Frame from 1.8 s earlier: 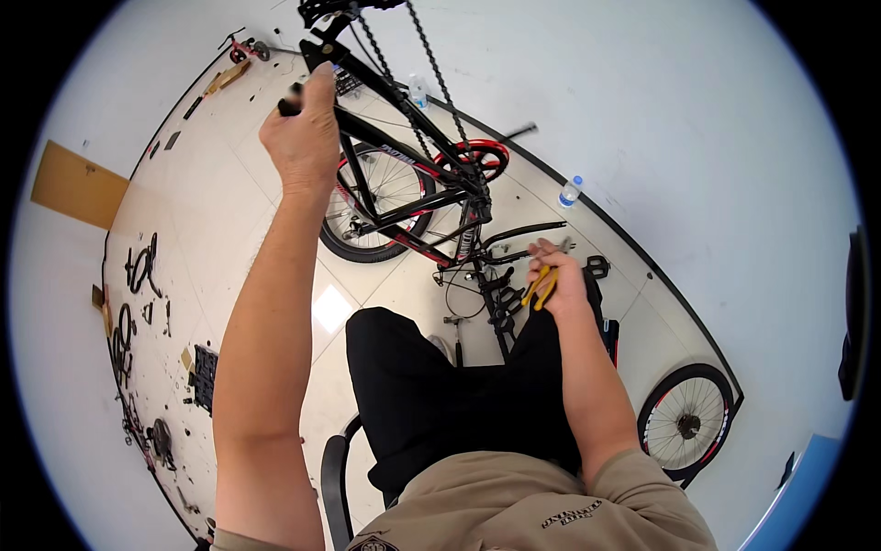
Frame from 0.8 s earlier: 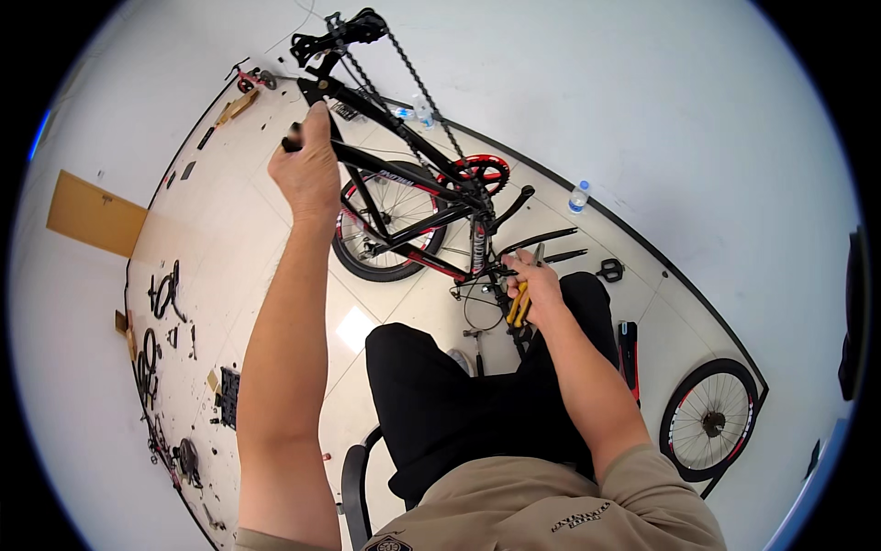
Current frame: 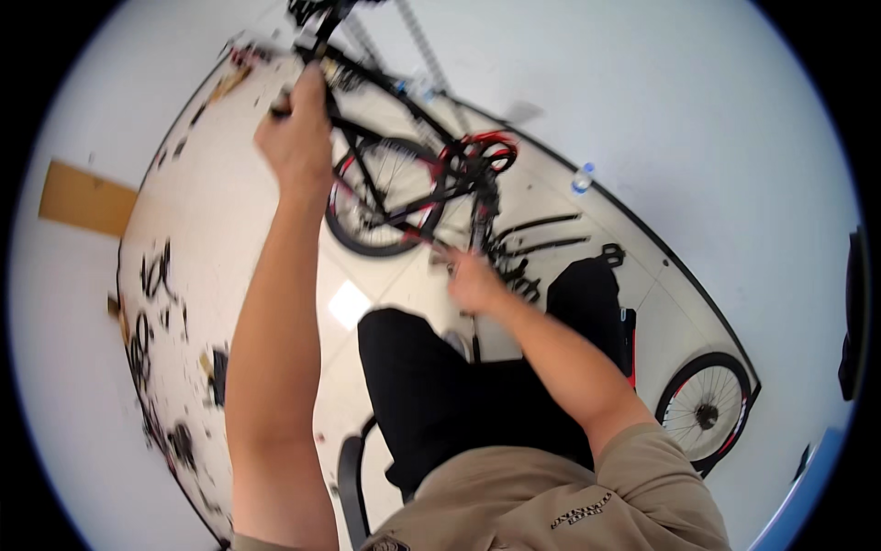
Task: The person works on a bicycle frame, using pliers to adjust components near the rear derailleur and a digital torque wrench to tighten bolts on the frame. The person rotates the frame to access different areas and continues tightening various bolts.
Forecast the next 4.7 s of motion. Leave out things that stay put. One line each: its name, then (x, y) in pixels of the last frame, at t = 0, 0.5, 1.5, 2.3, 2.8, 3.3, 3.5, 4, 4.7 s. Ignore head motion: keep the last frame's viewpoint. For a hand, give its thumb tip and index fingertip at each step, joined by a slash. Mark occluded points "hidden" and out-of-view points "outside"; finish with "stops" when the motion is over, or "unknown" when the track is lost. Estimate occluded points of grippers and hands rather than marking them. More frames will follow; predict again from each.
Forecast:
black and red bicycle frame: (420, 172) (430, 161) (434, 164) (431, 163) (429, 162) (421, 165) (404, 164) (398, 165) (415, 162)
yellow-handled pliers: (447, 259) (469, 299) (470, 312) (491, 325) (494, 312) (506, 251) (461, 227) (445, 235) (478, 319)
left hand: (312, 69)/(310, 108) (316, 63)/(318, 98) (318, 62)/(313, 94) (315, 62)/(316, 97) (315, 64)/(316, 98) (332, 58)/(339, 98) (327, 64)/(333, 110) stops
right hand: (459, 279)/(445, 265) (472, 313)/(472, 306) (477, 327)/(476, 317) (479, 310)/(474, 309) (489, 295)/(488, 282) (495, 257)/(494, 230) (463, 231)/(454, 187) (454, 234)/(439, 189) (492, 329)/(488, 323)

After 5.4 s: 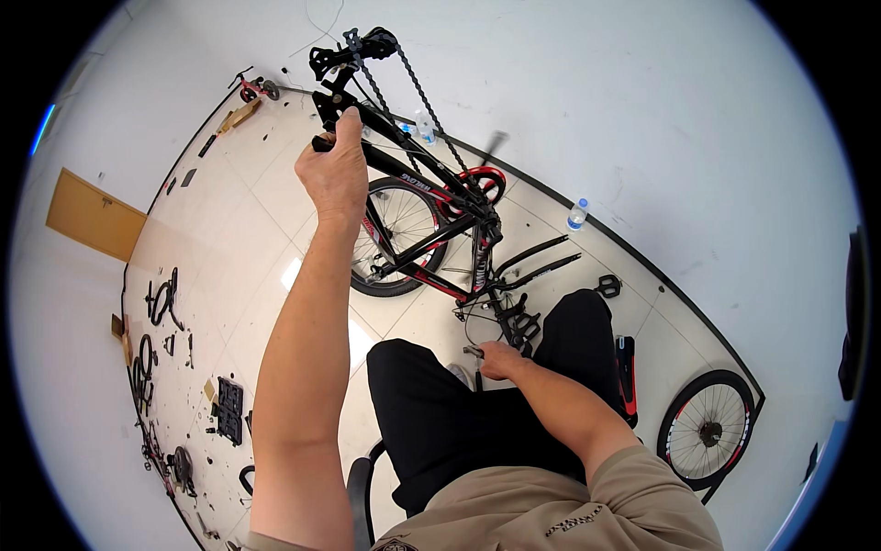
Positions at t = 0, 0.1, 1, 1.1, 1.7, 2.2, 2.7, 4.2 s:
black and red bicycle frame: (435, 207) (435, 206) (433, 211) (436, 211) (433, 210) (435, 224) (433, 209) (421, 243)
yellow-handled pliers: (476, 353) (476, 352) (481, 343) (492, 323) (563, 264) (455, 317) (496, 326) (534, 339)
right hand: (488, 364)/(483, 360) (489, 363)/(483, 358) (489, 354)/(485, 347) (486, 340)/(486, 334) (563, 247)/(564, 224) (450, 328)/(440, 316) (495, 341)/(486, 333) (527, 330)/(522, 325)

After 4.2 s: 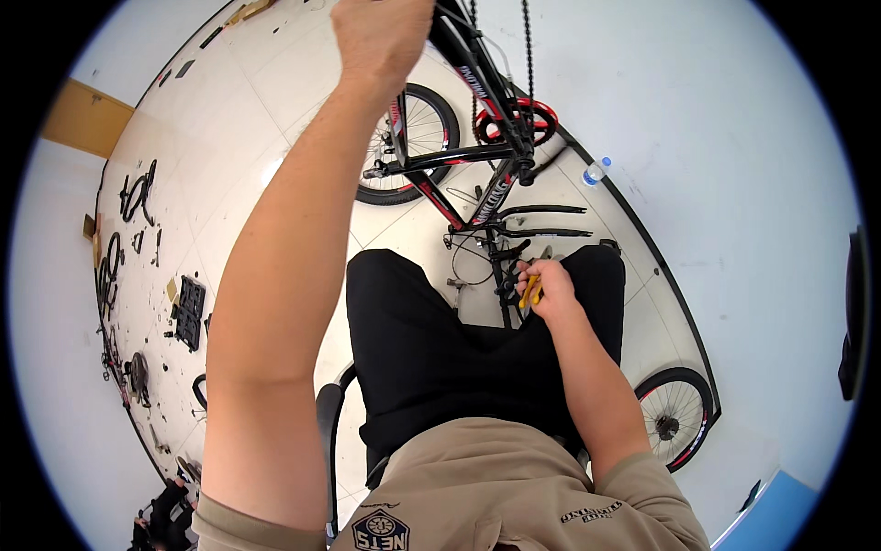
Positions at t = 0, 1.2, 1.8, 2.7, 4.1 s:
black and red bicycle frame: (468, 138) (491, 118) stops
yellow-handled pliers: (534, 282) (517, 278) (516, 277) (517, 270) (588, 232)
left hand: outside/(418, 16) outside outside (438, 47)/(424, 55) (433, 39)/(407, 54)
right hand: (530, 271)/(525, 264) (522, 260)/(521, 252) (521, 260)/(521, 250) (522, 244)/(522, 236) (596, 217)/(603, 202)

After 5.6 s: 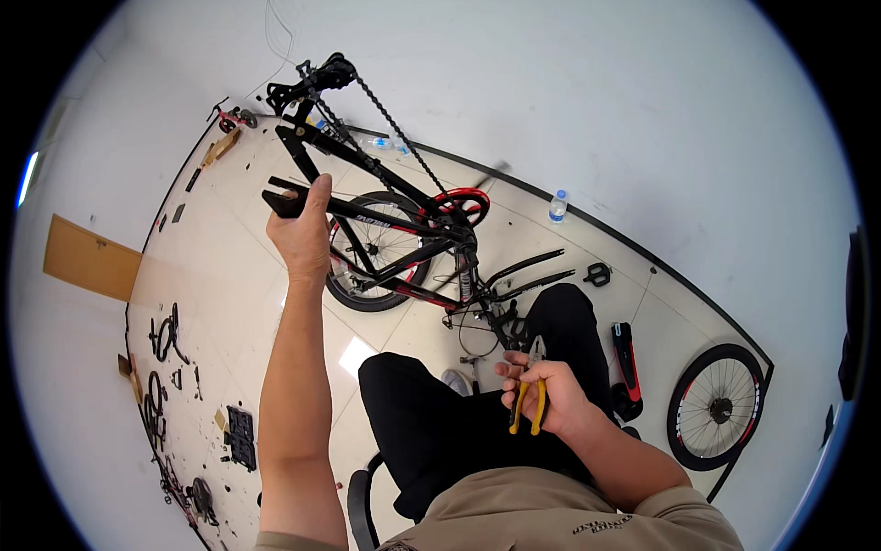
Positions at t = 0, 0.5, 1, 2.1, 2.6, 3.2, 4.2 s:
black and red bicycle frame: (407, 229) (402, 236) (394, 242) (421, 232) (414, 233) (414, 243) (390, 257)
yellow-handled pliers: (531, 387) (542, 367) (554, 361) (628, 442) (609, 417) hidden hidden
left hand: (325, 178)/(315, 198) (334, 180)/(328, 200) (336, 183)/(329, 205) (293, 175)/(293, 199) (290, 178)/(293, 195) (337, 171)/(331, 184) (342, 173)/(336, 189)
right hand: (527, 376)/(510, 355) (539, 370)/(526, 330) (551, 361)/(538, 326) (621, 444)/(625, 448) (603, 426)/(603, 429) (630, 427)/(635, 432) (634, 408)/(642, 405)

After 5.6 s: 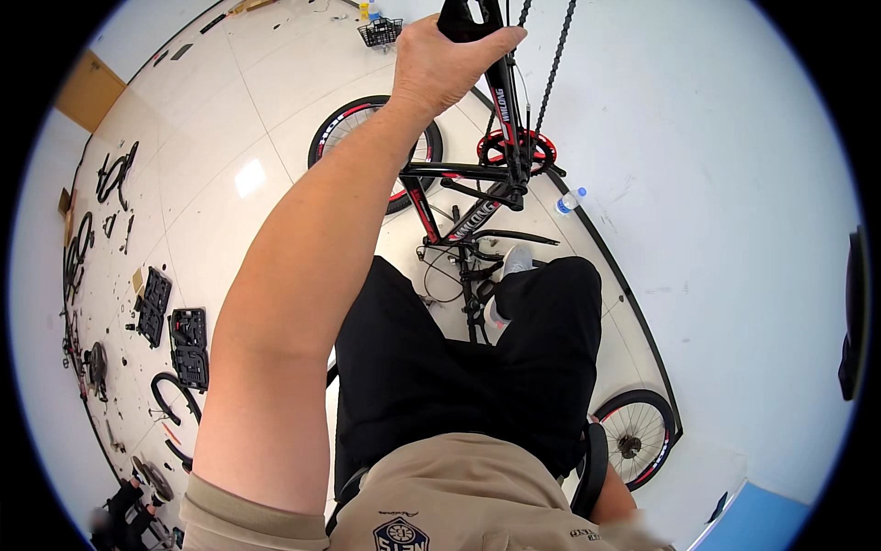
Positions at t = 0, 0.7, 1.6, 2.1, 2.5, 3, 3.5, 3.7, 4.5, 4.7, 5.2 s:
black and red bicycle frame: (485, 152) (498, 152) (458, 152) (468, 148) (499, 146) (493, 146) (483, 143) stops
yellow-handled pliers: hidden hidden hidden (629, 371) (534, 342) (532, 346) (527, 349) stops
left hand: (524, 42)/(491, 46) (528, 27)/(501, 44) (454, 40)/(431, 49) (464, 33)/(437, 49) (448, 29)/(420, 48) (433, 28)/(408, 39) (412, 27)/(387, 34) (414, 32)/(386, 39) stops
right hand: (567, 420)/(570, 417) (565, 424)/(566, 423) (574, 413)/(574, 414) (626, 373)/(621, 376) (536, 338)/(536, 355) (529, 340)/(533, 358) (523, 346)/(529, 362) stops

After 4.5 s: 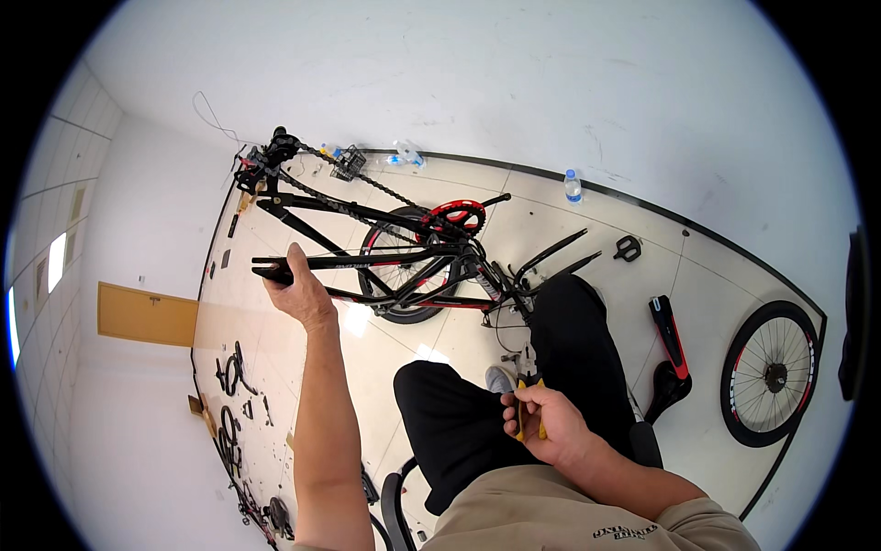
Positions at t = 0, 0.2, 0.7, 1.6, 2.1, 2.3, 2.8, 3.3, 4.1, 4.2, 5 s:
black and red bicycle frame: (406, 253) (406, 253) (406, 253) (404, 256) (398, 263) (396, 263) (387, 273) (391, 270) (406, 259) stops
left hand: (293, 247)/(288, 258) (292, 247)/(288, 258) (292, 247)/(289, 258) (301, 245)/(296, 261) (309, 245)/(301, 264) (310, 244)/(303, 261) (292, 251)/(309, 258) (284, 251)/(299, 254) (263, 261)/(278, 267) (253, 263)/(277, 268) (259, 267)/(291, 270)

